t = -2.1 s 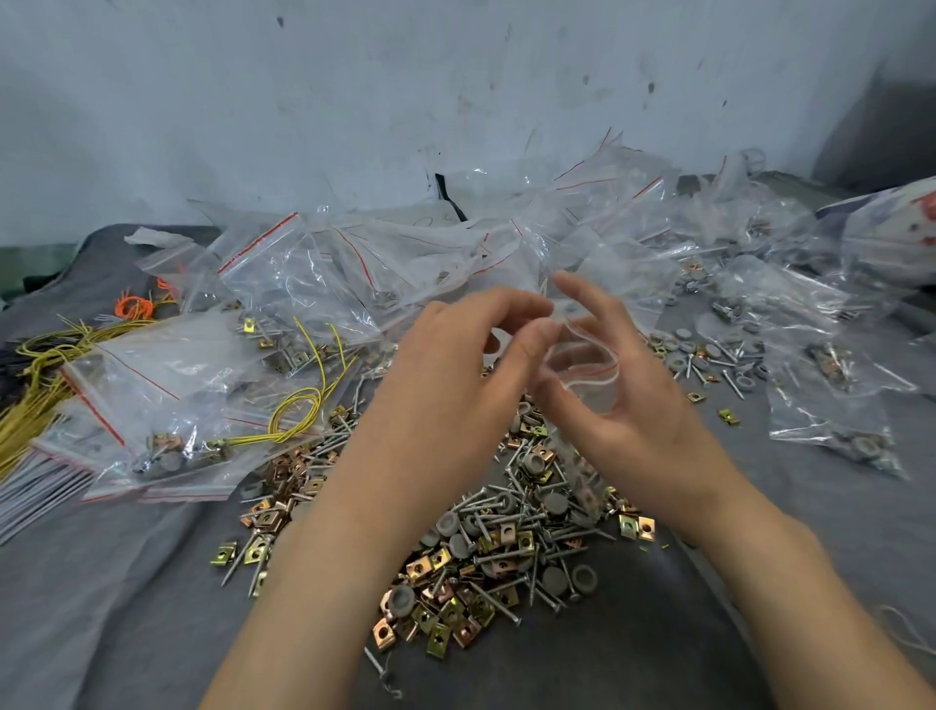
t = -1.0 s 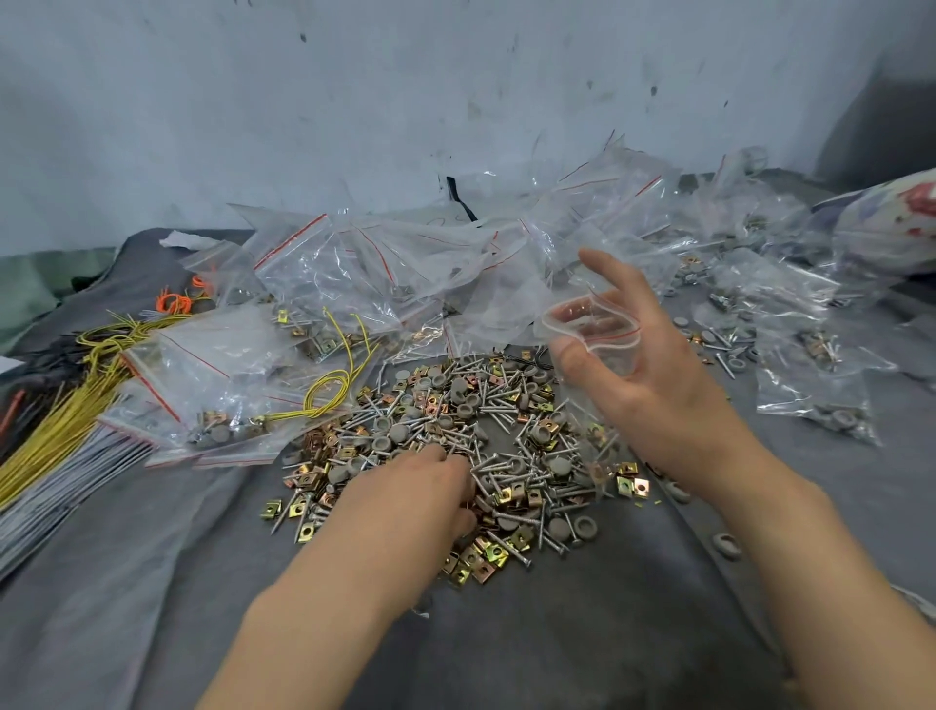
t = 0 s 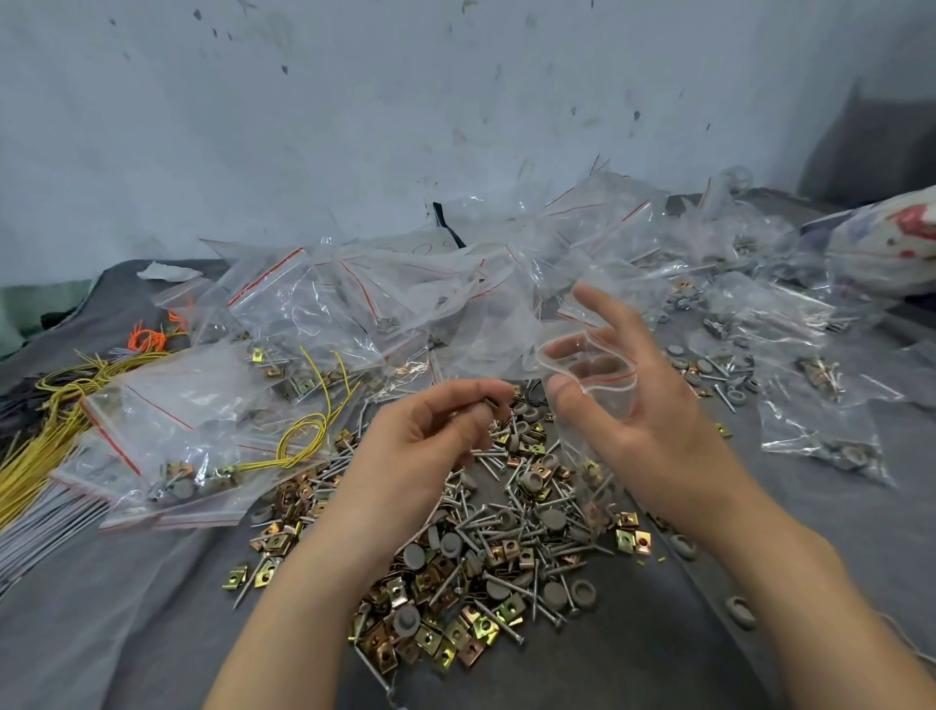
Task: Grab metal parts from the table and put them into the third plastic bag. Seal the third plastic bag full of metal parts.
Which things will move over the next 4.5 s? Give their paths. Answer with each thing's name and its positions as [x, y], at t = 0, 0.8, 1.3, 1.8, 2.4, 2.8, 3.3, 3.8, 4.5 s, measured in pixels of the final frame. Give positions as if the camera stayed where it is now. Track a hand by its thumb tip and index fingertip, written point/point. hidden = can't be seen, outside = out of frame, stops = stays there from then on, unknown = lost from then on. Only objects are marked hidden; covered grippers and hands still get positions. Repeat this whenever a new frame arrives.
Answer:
small clear zip bag of metal parts: [591, 432] [586, 426] [578, 422] [565, 430] [552, 438] [557, 424] [572, 413] [560, 418] [493, 382]
small brass clip nut: [490, 405] [455, 363] [440, 367] [428, 351] hidden hidden hidden hidden hidden
left hand: [492, 413]/[515, 390] [452, 378]/[462, 357] [438, 373]/[454, 364] [420, 354]/[443, 356] [516, 310]/[532, 303] [485, 346]/[503, 332] [485, 351]/[504, 337] [526, 387]/[524, 407] [443, 321]/[452, 338]
right hand: [551, 382]/[571, 294] [553, 374]/[569, 291] [547, 368]/[566, 285] [525, 382]/[541, 300] [506, 391]/[522, 305] [530, 368]/[543, 285] [548, 347]/[560, 267] [570, 323]/[554, 278] [556, 326]/[534, 329]

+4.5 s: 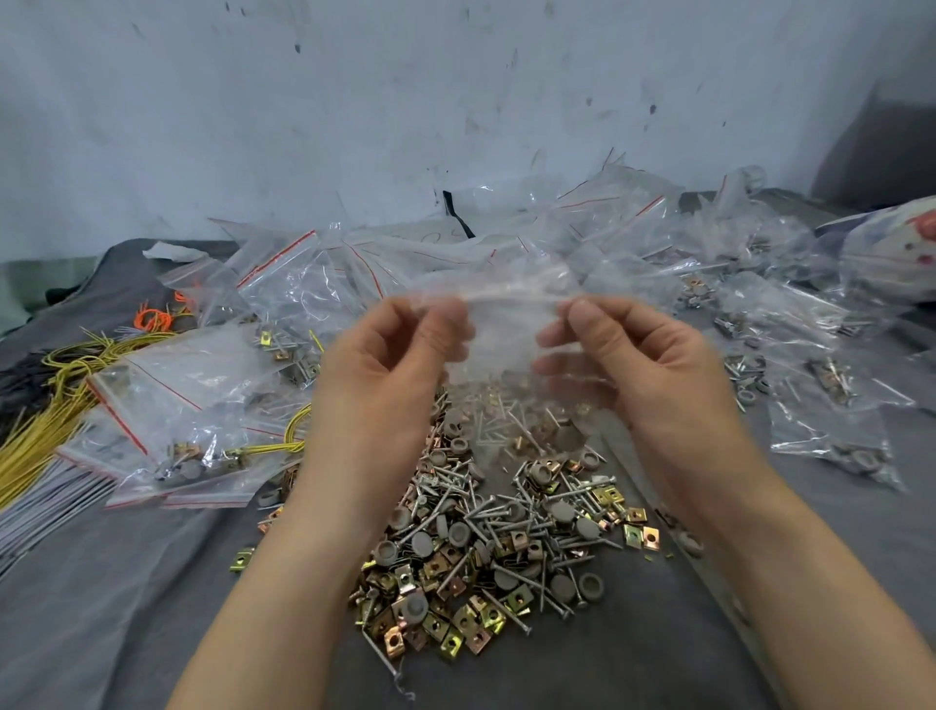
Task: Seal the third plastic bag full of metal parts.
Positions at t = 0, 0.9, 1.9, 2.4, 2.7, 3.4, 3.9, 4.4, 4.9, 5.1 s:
small clear zip bag of metal parts: [512, 373] [508, 409] [509, 408] [517, 412] [516, 414] [514, 420] [512, 424] [509, 431] [510, 439] [512, 441]
left hand: [464, 309]/[471, 327] [493, 355]/[500, 361] [461, 353]/[476, 363] [488, 358]/[495, 368] [494, 361]/[499, 368] [503, 379]/[506, 370] [500, 377]/[504, 377] [509, 377]/[509, 372] [516, 377]/[521, 374] [521, 380]/[523, 376]
right hand: [578, 319]/[555, 321] [545, 346]/[532, 340] [549, 334]/[538, 334] [549, 334]/[537, 335] [545, 339]/[534, 337] [523, 352]/[507, 352] [511, 380]/[513, 314] [509, 390]/[496, 384] [502, 397]/[498, 393] [504, 399]/[498, 399]

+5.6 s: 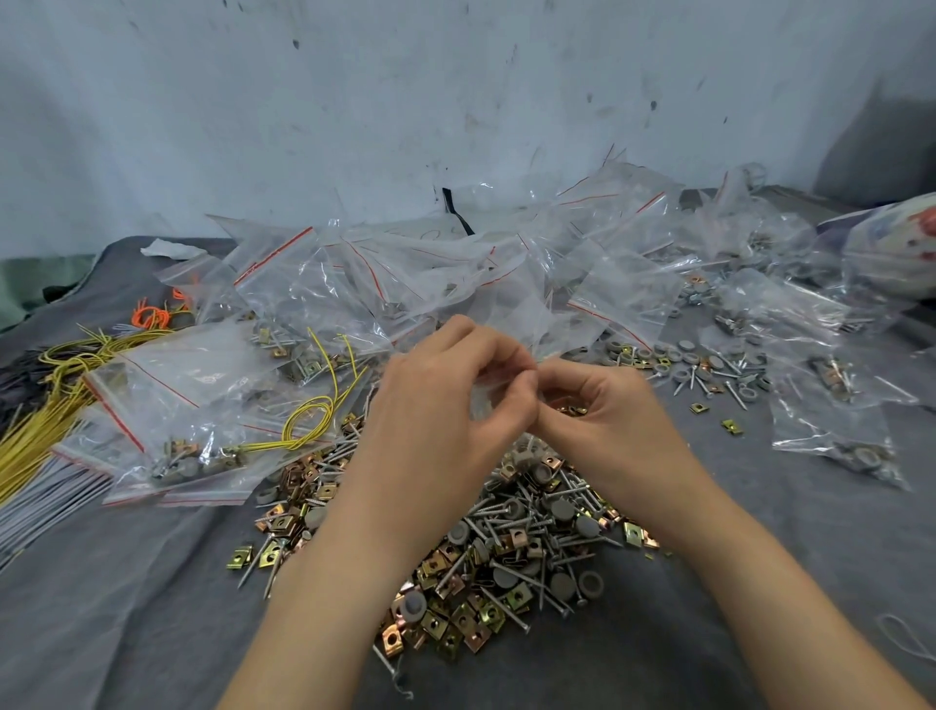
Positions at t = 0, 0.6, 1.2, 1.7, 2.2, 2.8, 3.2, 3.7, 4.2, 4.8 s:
small clear zip bag of metal parts: [519, 447] [518, 435] [531, 430] [554, 411] [563, 397] [534, 415] [543, 405] [554, 394] [524, 391] [503, 385]
left hand: [537, 378]/[536, 377] [518, 359]/[517, 364] [526, 367]/[519, 371] [519, 369]/[513, 381] [501, 358]/[494, 375] [521, 350]/[523, 346] [529, 343]/[528, 352] [505, 346]/[507, 347] [475, 344]/[458, 365] [461, 327]/[469, 351]
right hand: [503, 398]/[487, 396] [512, 401]/[504, 377] [522, 355]/[516, 368] [583, 321]/[576, 333] [611, 304]/[604, 313] [514, 325]/[511, 336] [573, 302]/[567, 322] [607, 289]/[596, 308] [581, 293]/[566, 325] [600, 273]/[574, 274]

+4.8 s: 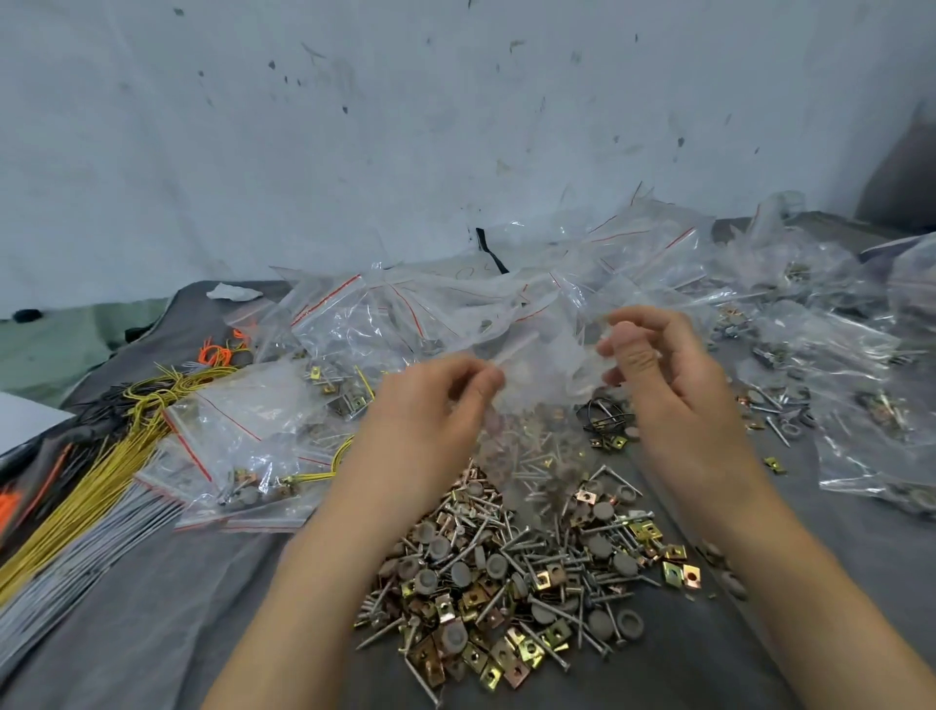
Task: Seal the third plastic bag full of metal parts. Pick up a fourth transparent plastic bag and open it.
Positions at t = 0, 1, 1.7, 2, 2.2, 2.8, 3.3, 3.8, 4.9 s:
large clear bag with red stripe: [465, 313] [465, 313] [499, 349] [490, 341] [443, 312] [487, 358] stops
empty clear bag with white zip: hidden hidden hidden hidden hidden hidden [472, 290] [577, 229] [812, 300]
left hand: [498, 370]/[506, 391] [495, 360]/[479, 279] [503, 330]/[500, 326] [512, 319]/[514, 311] [483, 260]/[482, 244] [519, 342]/[508, 342] [494, 332]/[493, 342] [545, 229]/[524, 247] [640, 381]/[664, 388]
right hand: [627, 321]/[603, 320] [628, 350]/[624, 338] [653, 359]/[645, 348] [626, 356]/[620, 342] [624, 364]/[623, 344] [611, 382]/[606, 360] [614, 380]/[610, 361] [627, 359]/[623, 341] [674, 371]/[707, 394]

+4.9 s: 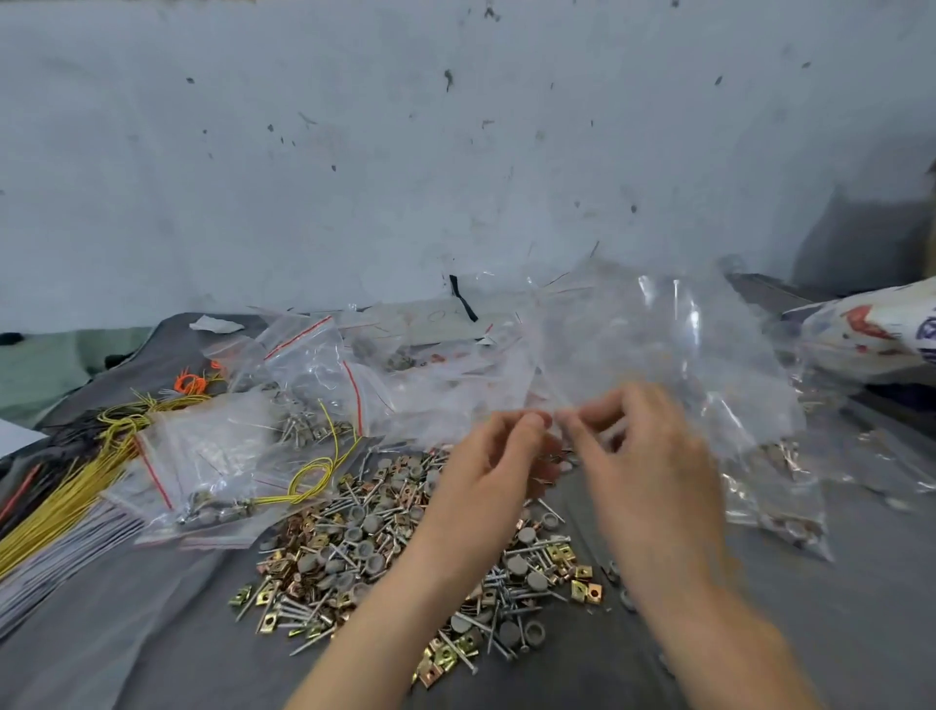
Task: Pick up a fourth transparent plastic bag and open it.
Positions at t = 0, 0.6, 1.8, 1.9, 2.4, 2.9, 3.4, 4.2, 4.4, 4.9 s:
empty clear bag with white zip: [658, 359] [562, 471] [578, 482] [579, 483] [571, 478] [574, 474] [571, 480] [579, 482] [574, 482] [573, 486]
left hand: [537, 417]/[559, 424] [466, 485]/[488, 496] [487, 486]/[504, 494] [484, 485]/[504, 496] [485, 489]/[507, 500] [489, 485]/[513, 484] [496, 492]/[507, 493] [503, 488]/[503, 511] [509, 492]/[505, 521] [500, 472]/[507, 509]
right hand: [558, 410]/[583, 429] [470, 512]/[474, 497] [484, 495]/[489, 512] [480, 497]/[490, 520] [494, 498]/[486, 510] [498, 487]/[491, 496] [498, 484]/[492, 498] [500, 480]/[511, 510] [502, 481]/[520, 514] [503, 463]/[507, 498]

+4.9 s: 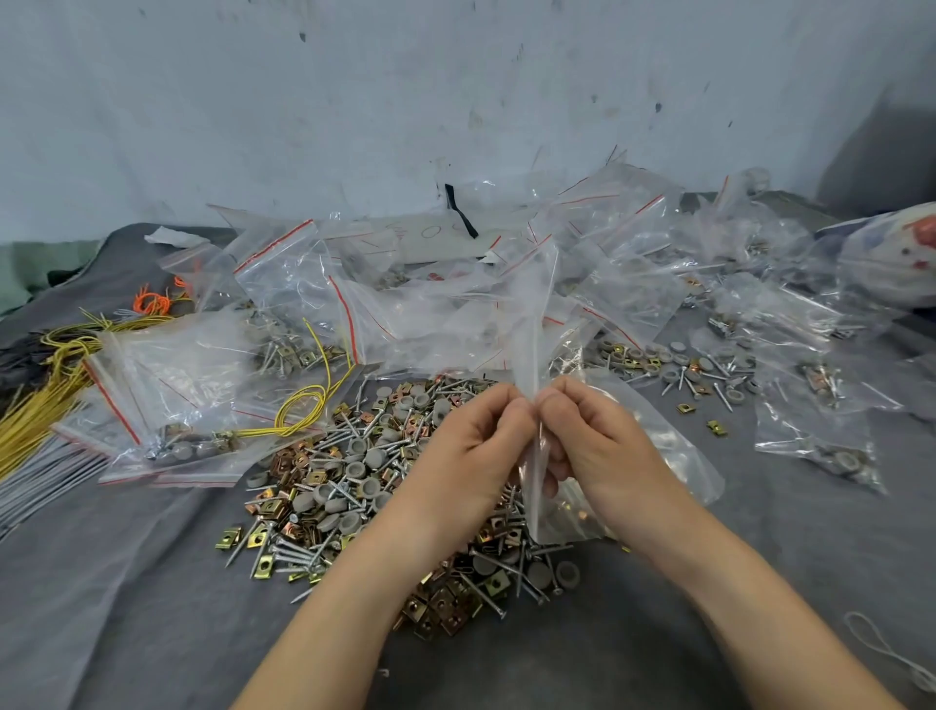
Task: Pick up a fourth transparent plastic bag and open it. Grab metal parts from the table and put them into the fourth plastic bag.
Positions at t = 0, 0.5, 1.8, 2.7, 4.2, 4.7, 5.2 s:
empty clear bag with white zip: [622, 417] [639, 432] [540, 378] [550, 438] [603, 417] [724, 354] [804, 310]
loop of black wire: hidden hidden hidden hidden hidden [545, 383] [622, 420]
left hand: [533, 400]/[541, 443] [526, 394]/[541, 440] [519, 434]/[540, 452] [556, 415]/[571, 425] [489, 401]/[443, 371] [577, 398]/[532, 359] [597, 406]/[584, 394]
right hand: [533, 391]/[541, 431] [538, 380]/[548, 424] [495, 430]/[524, 449] [525, 477]/[521, 388] [580, 427]/[598, 346] [701, 337]/[749, 281] [809, 280]/[879, 240]

